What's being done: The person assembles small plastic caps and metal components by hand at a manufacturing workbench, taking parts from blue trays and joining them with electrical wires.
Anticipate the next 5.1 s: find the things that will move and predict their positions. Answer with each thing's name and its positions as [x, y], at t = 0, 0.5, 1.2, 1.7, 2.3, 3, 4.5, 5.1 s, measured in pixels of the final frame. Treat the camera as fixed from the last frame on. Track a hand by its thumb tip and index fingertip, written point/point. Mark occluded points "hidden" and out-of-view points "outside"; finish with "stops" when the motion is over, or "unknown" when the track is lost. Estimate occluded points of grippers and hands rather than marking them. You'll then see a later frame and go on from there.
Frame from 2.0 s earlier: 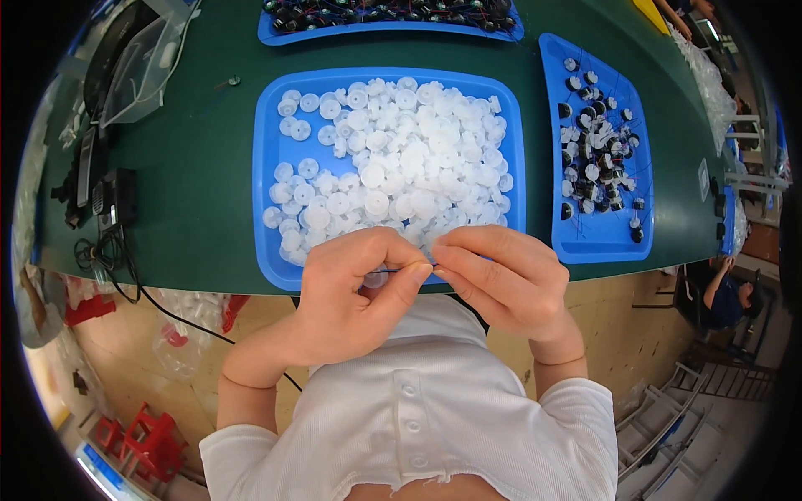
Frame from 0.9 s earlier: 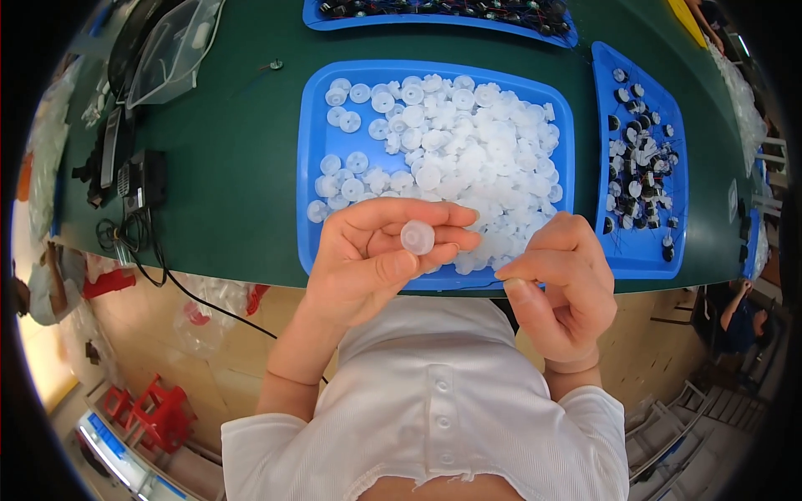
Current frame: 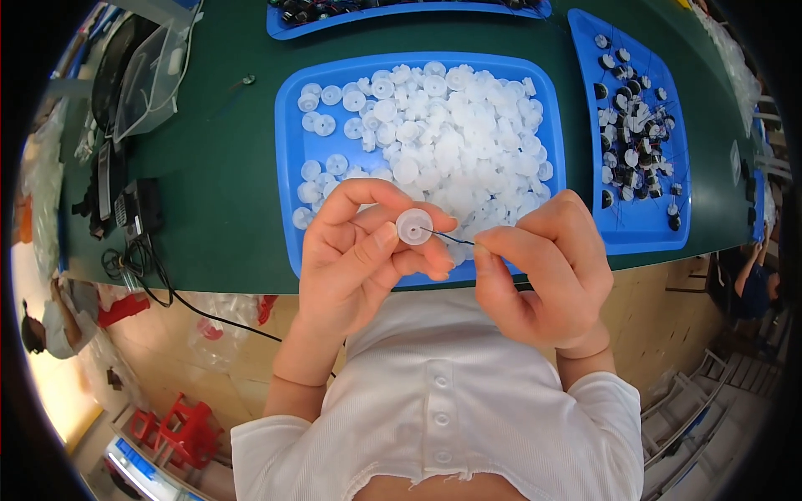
white translucent plastic cap: [414, 227] [416, 225] [427, 227] [427, 230] [427, 228] [424, 227] [431, 229] [424, 220]
black round component with wires: [474, 243] [471, 243] [458, 254] [458, 237] [460, 235] [489, 242] [449, 232] [497, 257]
left hand: [385, 226]/[407, 199] [392, 233]/[406, 200] [405, 230]/[412, 204] [402, 232]/[408, 193] [400, 224]/[407, 182] [405, 232]/[416, 197] [414, 232]/[401, 173] [401, 229]/[417, 196]
right hand: [491, 249]/[495, 234] [493, 260]/[493, 240] [487, 258]/[480, 244] [475, 243]/[479, 230] [474, 236]/[474, 226] [472, 240]/[473, 230] [465, 240]/[463, 224] [467, 229]/[460, 219]

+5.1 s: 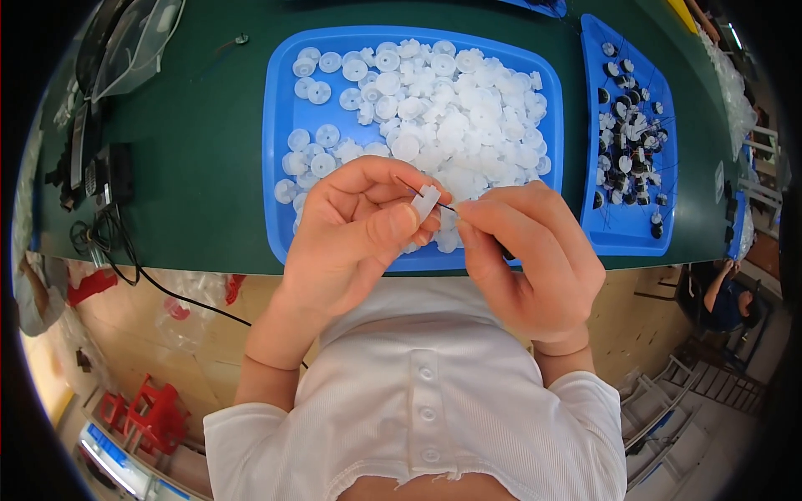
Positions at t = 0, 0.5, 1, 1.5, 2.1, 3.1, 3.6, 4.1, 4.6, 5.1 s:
white translucent plastic cap: [426, 203] [427, 207] [418, 195] [422, 202] [420, 200] [414, 193] [413, 189] [411, 187] [427, 202] hidden
black round component with wires: [504, 248] [496, 217] [486, 222] [495, 213] [497, 225] [492, 217] [482, 215] [470, 199] [480, 222] [442, 192]
left hand: [402, 210]/[419, 176] [397, 207]/[424, 183] [386, 193]/[404, 173] [398, 208]/[407, 185] [394, 202]/[410, 178] [374, 190]/[411, 168] [390, 193]/[408, 162] [388, 196]/[400, 162] [410, 214]/[417, 178] [440, 233]/[444, 213]
right hand: [470, 216]/[470, 205] [466, 205]/[472, 181] [463, 225]/[480, 192] [465, 212]/[467, 194] [462, 216]/[471, 208] [444, 201]/[446, 196] [440, 197]/[441, 189] [449, 223]/[461, 182] [449, 212]/[456, 202] [459, 228]/[465, 191]

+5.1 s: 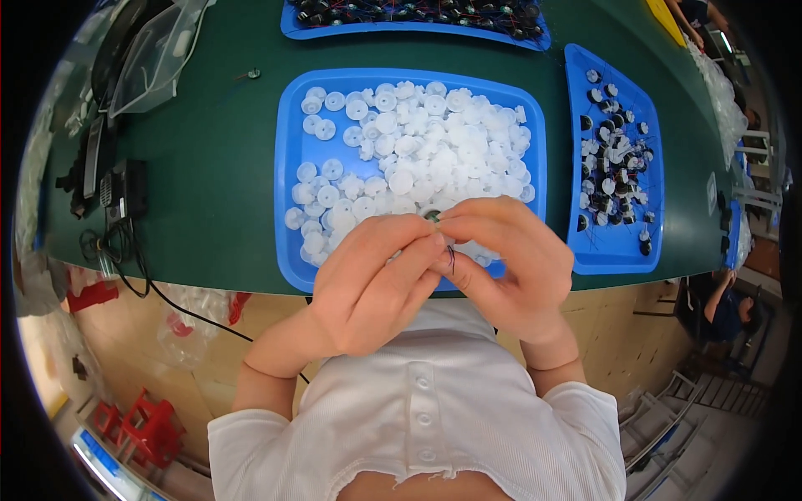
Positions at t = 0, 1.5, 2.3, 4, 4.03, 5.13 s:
white translucent plastic cap: hidden [438, 258] [448, 273] [431, 257] [431, 255] [530, 275]
black round component with wires: [432, 219] [434, 238] [439, 257] [419, 241] [420, 239] [519, 261]
left hand: [431, 256]/[433, 238] [423, 251]/[432, 219] [431, 276]/[401, 216] [410, 270]/[394, 199] [404, 267]/[388, 196] [413, 261]/[404, 214]
right hand: [448, 251]/[451, 219] [454, 249]/[460, 239] [450, 316]/[426, 243] [455, 341]/[449, 212] [462, 334]/[457, 203] [564, 305]/[482, 251]

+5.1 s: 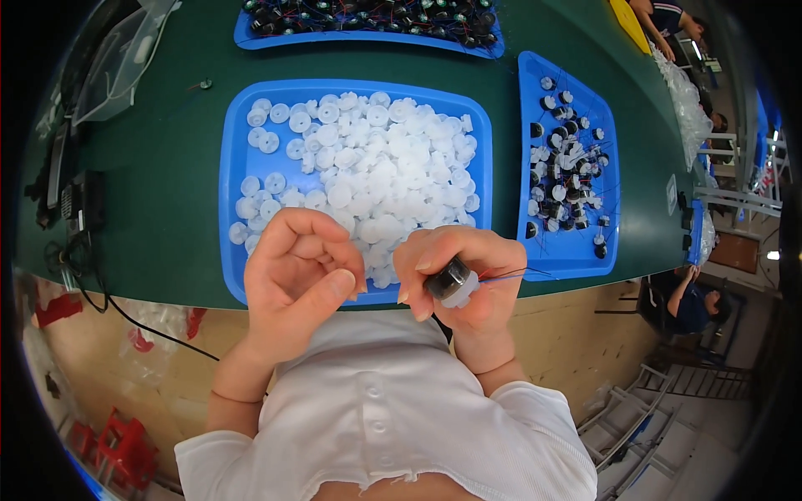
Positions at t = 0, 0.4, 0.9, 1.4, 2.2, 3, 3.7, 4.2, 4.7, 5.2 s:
white translucent plastic cap: [460, 292] [445, 285] [400, 305] hidden hidden hidden hidden hidden hidden hidden
black round component with wires: [449, 278] [440, 271] [397, 289] hidden hidden hidden hidden hidden hidden hidden
white translucent plastic cap: hidden hidden hidden hidden [275, 165] hidden hidden [332, 283] [329, 267] [326, 248]
black round component with wires: hidden hidden hidden hidden hidden [393, 257] [419, 288] [416, 296] [432, 283] [447, 271]
left hand: [348, 277]/[338, 230] [361, 296]/[354, 246] [378, 289]/[388, 230] [279, 190]/[276, 169] [279, 183]/[274, 169] [365, 264]/[356, 268] [367, 285]/[356, 288] [370, 310]/[377, 290] [373, 287]/[375, 288] [372, 276]/[372, 276]
right hand: [494, 324]/[414, 267] [449, 329]/[409, 262] [378, 325]/[391, 265] [588, 205]/[611, 180] [393, 6]/outside [409, 274]/[387, 219] [399, 287]/[401, 269] [388, 323]/[401, 268] [389, 288]/[400, 267] [400, 278]/[405, 268]

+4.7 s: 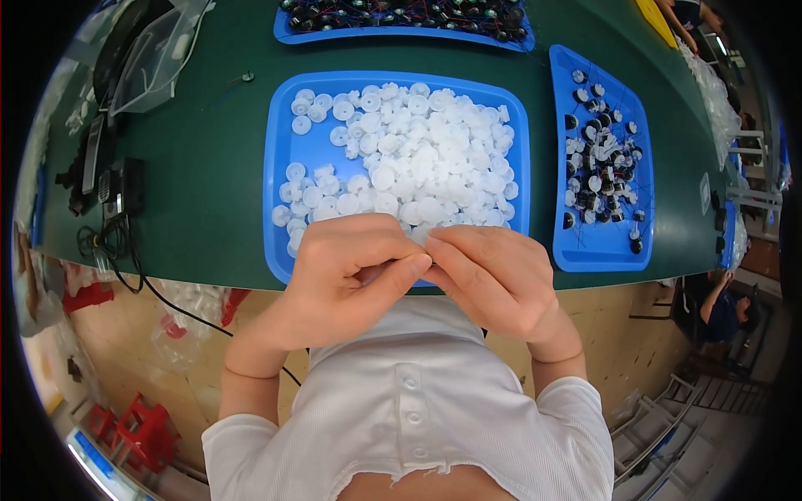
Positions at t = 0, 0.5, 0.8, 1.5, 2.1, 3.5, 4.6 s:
white translucent plastic cap: [374, 242] [372, 224] [371, 212] [390, 243] [392, 239] [399, 233] [404, 238]
black round component with wires: [474, 262] [489, 250] [497, 244] [482, 271] [481, 266] [462, 276] [463, 257]
left hand: [417, 265]/[419, 266] [415, 253]/[416, 253] [361, 216]/[403, 185] [361, 238]/[416, 220] [365, 234]/[403, 216] [378, 213]/[404, 220] [396, 247]/[405, 215]
right hand: [431, 268]/[443, 244] [443, 258]/[449, 246] [477, 241]/[481, 234] [458, 268]/[461, 262] [458, 263]/[461, 256] [450, 256]/[449, 241] [433, 245]/[433, 231]

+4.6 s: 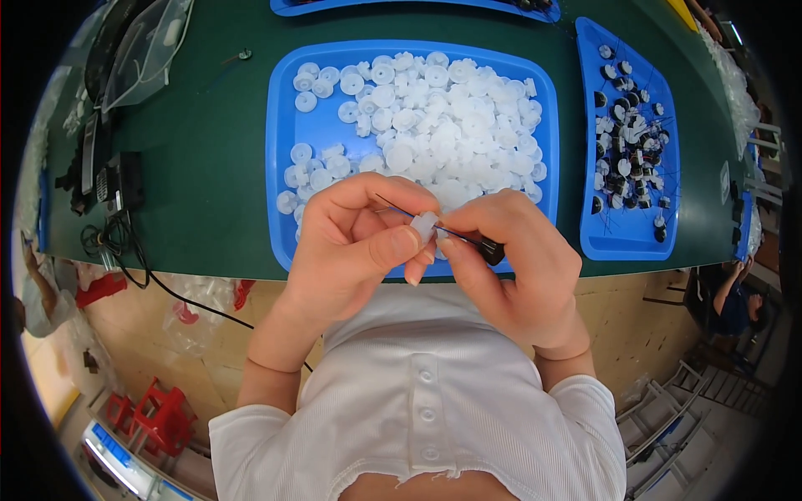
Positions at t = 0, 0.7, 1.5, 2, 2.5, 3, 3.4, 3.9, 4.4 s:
white translucent plastic cap: [424, 228] [420, 227] [424, 230] [416, 225] [429, 233] [446, 220] [463, 271] [455, 254] [471, 206]
black round component with wires: [490, 250] [493, 247] [489, 252] [473, 244] [453, 219] [447, 207] [447, 269] [441, 247] [456, 197]
left hand: [415, 239]/[425, 202] [408, 235]/[418, 199] [403, 223]/[430, 205] [400, 250]/[414, 198] [432, 258]/[426, 214] [438, 232]/[441, 211] [434, 257]/[455, 213] [436, 260]/[449, 219] [442, 221]/[458, 185]
right hand: [456, 235]/[457, 222] [460, 243]/[466, 226] [465, 235]/[469, 228] [441, 232]/[448, 225] [462, 231]/[463, 202] [476, 234]/[477, 224] [467, 265]/[489, 251] [458, 269]/[463, 244] [474, 201]/[475, 185]

